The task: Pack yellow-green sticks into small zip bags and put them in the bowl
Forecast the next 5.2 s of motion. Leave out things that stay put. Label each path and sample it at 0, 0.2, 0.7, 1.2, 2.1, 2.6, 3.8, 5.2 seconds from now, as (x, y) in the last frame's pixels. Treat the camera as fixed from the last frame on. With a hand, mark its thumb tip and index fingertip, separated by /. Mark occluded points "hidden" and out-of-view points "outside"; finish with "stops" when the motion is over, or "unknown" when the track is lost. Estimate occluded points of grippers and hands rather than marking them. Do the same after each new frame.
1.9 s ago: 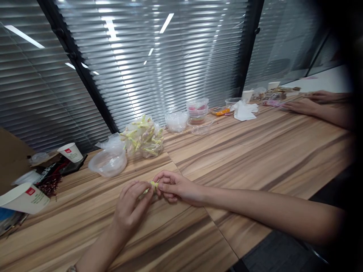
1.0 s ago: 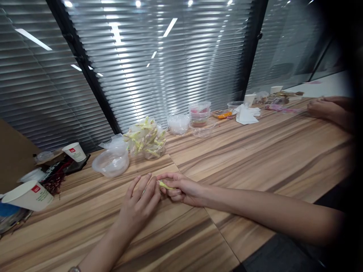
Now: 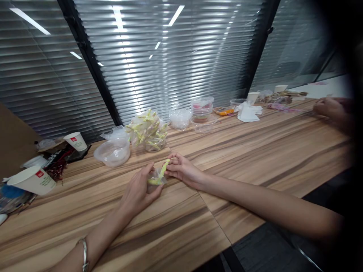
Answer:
small clear zip bag with yellow-green stick: (156, 178) (157, 177) (157, 178) (157, 181) (162, 173) (164, 180) (160, 179) (160, 187)
yellow-green stick: (164, 168) (165, 166) (161, 174) (156, 181) (159, 173) (161, 180) (157, 175) (158, 191)
left hand: (160, 185)/(154, 163) (160, 185)/(154, 163) (160, 185)/(155, 163) (161, 187)/(159, 167) (157, 179)/(155, 168) (161, 185)/(159, 171) (159, 182)/(155, 175) (156, 179)/(156, 183)
right hand: (169, 167)/(170, 158) (169, 166)/(170, 158) (165, 172)/(168, 171) (164, 177)/(163, 178) (166, 170)/(165, 170) (166, 185)/(170, 180) (166, 183)/(163, 178) (161, 182)/(163, 177)

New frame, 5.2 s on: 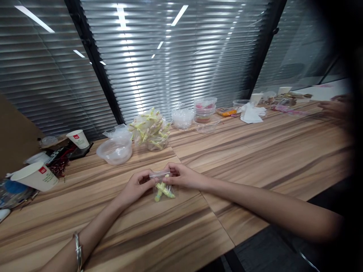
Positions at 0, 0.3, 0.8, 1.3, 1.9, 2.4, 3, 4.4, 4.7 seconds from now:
small clear zip bag with yellow-green stick: (162, 187) (167, 191) (165, 193) (165, 197) (163, 192) (160, 191) (162, 187) (166, 191) (163, 193)
yellow-green stick: (161, 190) (168, 196) (170, 197) (170, 200) (165, 194) (162, 193) (161, 191) (165, 195) (160, 197)
left hand: (159, 178)/(158, 182) (160, 179)/(160, 182) (160, 179)/(157, 183) (162, 179)/(161, 184) (159, 174)/(158, 178) (156, 172)/(155, 175) (157, 174)/(156, 179) (159, 180)/(158, 183) (158, 181)/(157, 187)
right hand: (164, 181)/(165, 176) (164, 184)/(162, 183) (165, 184)/(160, 175) (163, 189)/(161, 180) (162, 180)/(159, 173) (160, 181)/(157, 174) (164, 174)/(165, 173) (162, 180)/(166, 180) (160, 181)/(161, 181)

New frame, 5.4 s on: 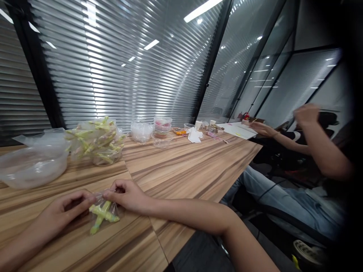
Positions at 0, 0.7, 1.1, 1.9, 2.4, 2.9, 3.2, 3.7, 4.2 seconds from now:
small clear zip bag with yellow-green stick: (104, 212) (98, 193) (104, 187) (96, 198) (84, 179) (98, 181) (103, 184) (96, 163) (98, 140)
yellow-green stick: (100, 217) (98, 197) (104, 189) (94, 198) (82, 179) (97, 181) (102, 182) (96, 164) hidden
pale pink stick: hidden hidden (142, 161) (121, 179) (108, 185) (113, 177) (117, 172) (121, 165) (112, 176)
left hand: (97, 198)/(93, 207) (95, 199)/(97, 195) (91, 190)/(93, 179) (100, 203)/(105, 185) (72, 181)/(74, 174) (86, 178)/(85, 169) (94, 185)/(89, 175) (86, 171)/(84, 162) (98, 149)/(102, 140)
right hand: (103, 196)/(109, 197) (109, 188)/(109, 181) (108, 192)/(111, 181) (131, 177)/(127, 175) (120, 187)/(111, 187) (115, 181)/(113, 178) (116, 180)/(119, 185) (126, 169)/(123, 169) (115, 176)/(115, 159)

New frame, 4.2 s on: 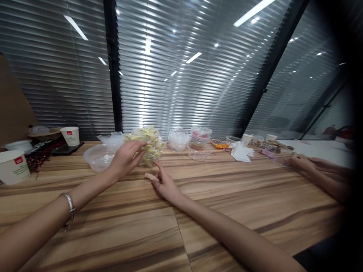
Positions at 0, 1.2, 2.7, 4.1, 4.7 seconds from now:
pale pink stick: (151, 177) (146, 171) (141, 173) (139, 174) (143, 182)
small clear zip bag: hidden hidden hidden (95, 139) (136, 196)
left hand: (144, 152)/(147, 144) (151, 153)/(157, 152) (110, 156)/(112, 154) (103, 141)/(99, 137) (141, 198)/(138, 180)
right hand: (153, 178)/(154, 162) (149, 173)/(150, 157) (147, 177)/(143, 166) (152, 179)/(142, 175) (147, 187)/(143, 187)

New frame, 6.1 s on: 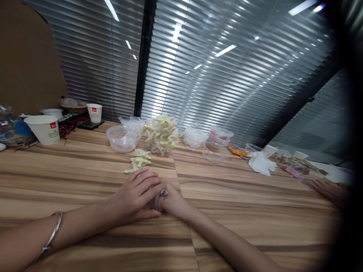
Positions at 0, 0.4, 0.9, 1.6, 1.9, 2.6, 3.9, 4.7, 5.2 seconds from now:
pale pink stick: hidden hidden (162, 167) (155, 176) (152, 179) (148, 188) (157, 180) (152, 170) (151, 183)
small clear zip bag: (156, 199) (156, 192) (145, 174) (151, 181) (150, 181) (148, 185) (154, 177) (152, 170) (150, 181)
left hand: (157, 211)/(167, 187) (157, 205)/(165, 179) (153, 180)/(150, 164) (157, 190)/(157, 171) (158, 190)/(159, 172) (152, 174)/(155, 172) (154, 182)/(157, 167) (148, 168)/(149, 172) (152, 176)/(153, 167)
right hand: (154, 196)/(143, 184) (153, 194)/(146, 178) (164, 175)/(167, 159) (162, 176)/(162, 174) (163, 176)/(164, 170) (155, 182)/(153, 179) (167, 171)/(169, 177) (160, 178)/(163, 179) (162, 177)/(158, 177)

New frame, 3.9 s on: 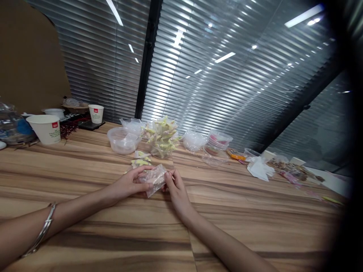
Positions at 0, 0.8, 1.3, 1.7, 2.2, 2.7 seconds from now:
pale pink stick: (157, 182) (152, 172) (150, 185) (151, 200) (149, 203) (153, 199)
small clear zip bag: (154, 180) (152, 172) (150, 183) (152, 197) (151, 200) (154, 197)
left hand: (154, 184)/(157, 169) (148, 171)/(148, 174) (152, 179)/(153, 169) (155, 185)/(152, 190) (155, 186)/(150, 191) (153, 180)/(149, 187)
right hand: (167, 174)/(168, 180) (160, 180)/(163, 182) (162, 180)/(158, 180) (159, 180)/(163, 175) (155, 186)/(157, 180) (159, 182)/(163, 180)

